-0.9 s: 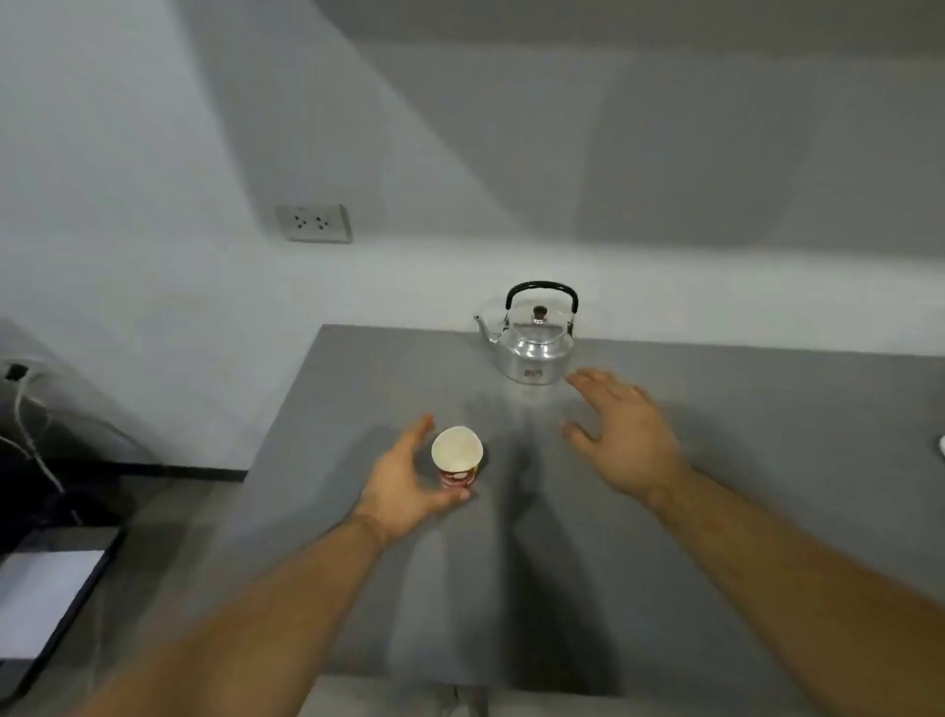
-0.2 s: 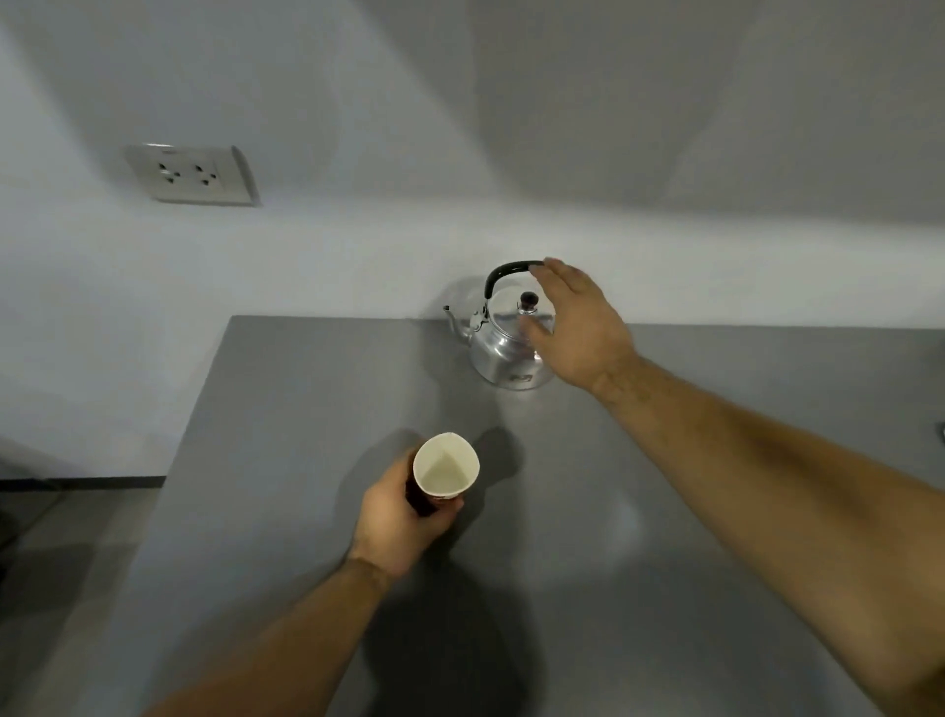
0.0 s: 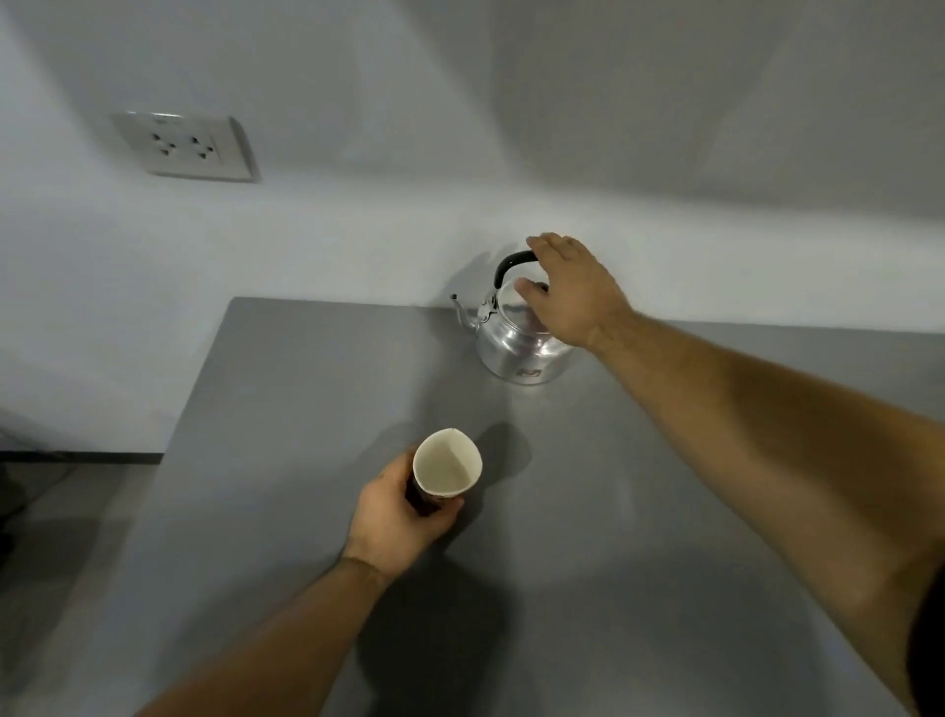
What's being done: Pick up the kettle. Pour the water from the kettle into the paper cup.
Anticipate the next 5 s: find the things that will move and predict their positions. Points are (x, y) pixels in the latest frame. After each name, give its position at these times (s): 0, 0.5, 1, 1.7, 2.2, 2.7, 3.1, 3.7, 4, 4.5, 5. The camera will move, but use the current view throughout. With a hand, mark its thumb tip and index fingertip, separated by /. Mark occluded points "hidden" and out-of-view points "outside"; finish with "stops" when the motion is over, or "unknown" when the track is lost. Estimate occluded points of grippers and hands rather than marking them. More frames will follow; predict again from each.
silver metal kettle with black handle: (523, 337) (530, 332) (585, 391) (601, 480) (608, 472) (606, 468) (605, 466) (605, 458) (605, 456) (611, 455) (599, 470)
right hand: (521, 279)/(535, 240) (537, 265)/(536, 267) (593, 298)/(575, 281) (549, 406)/(532, 398) (507, 396)/(518, 407) (485, 391)/(504, 400) (473, 392)/(501, 398) (478, 402)/(508, 414) (472, 397)/(511, 412) (485, 391)/(519, 405) (516, 404)/(515, 412)

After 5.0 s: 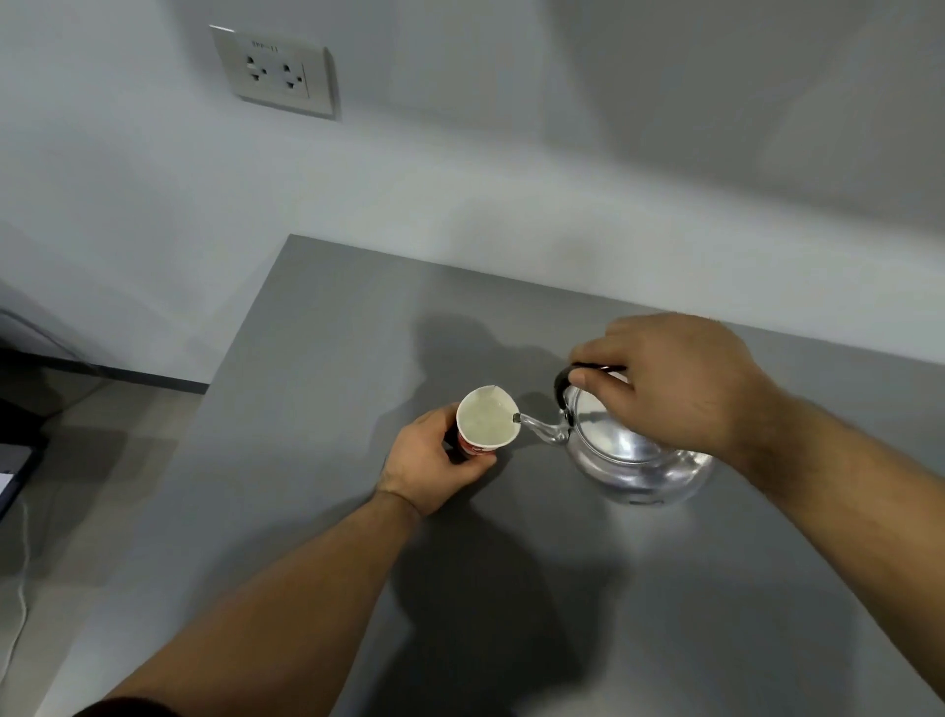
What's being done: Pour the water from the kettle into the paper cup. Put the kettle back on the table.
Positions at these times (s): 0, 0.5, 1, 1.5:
silver metal kettle with black handle: (635, 444) (597, 367) (579, 313) (577, 301)
right hand: (573, 364)/(567, 375) (607, 308)/(597, 307) (588, 250)/(579, 256) (584, 235)/(573, 234)

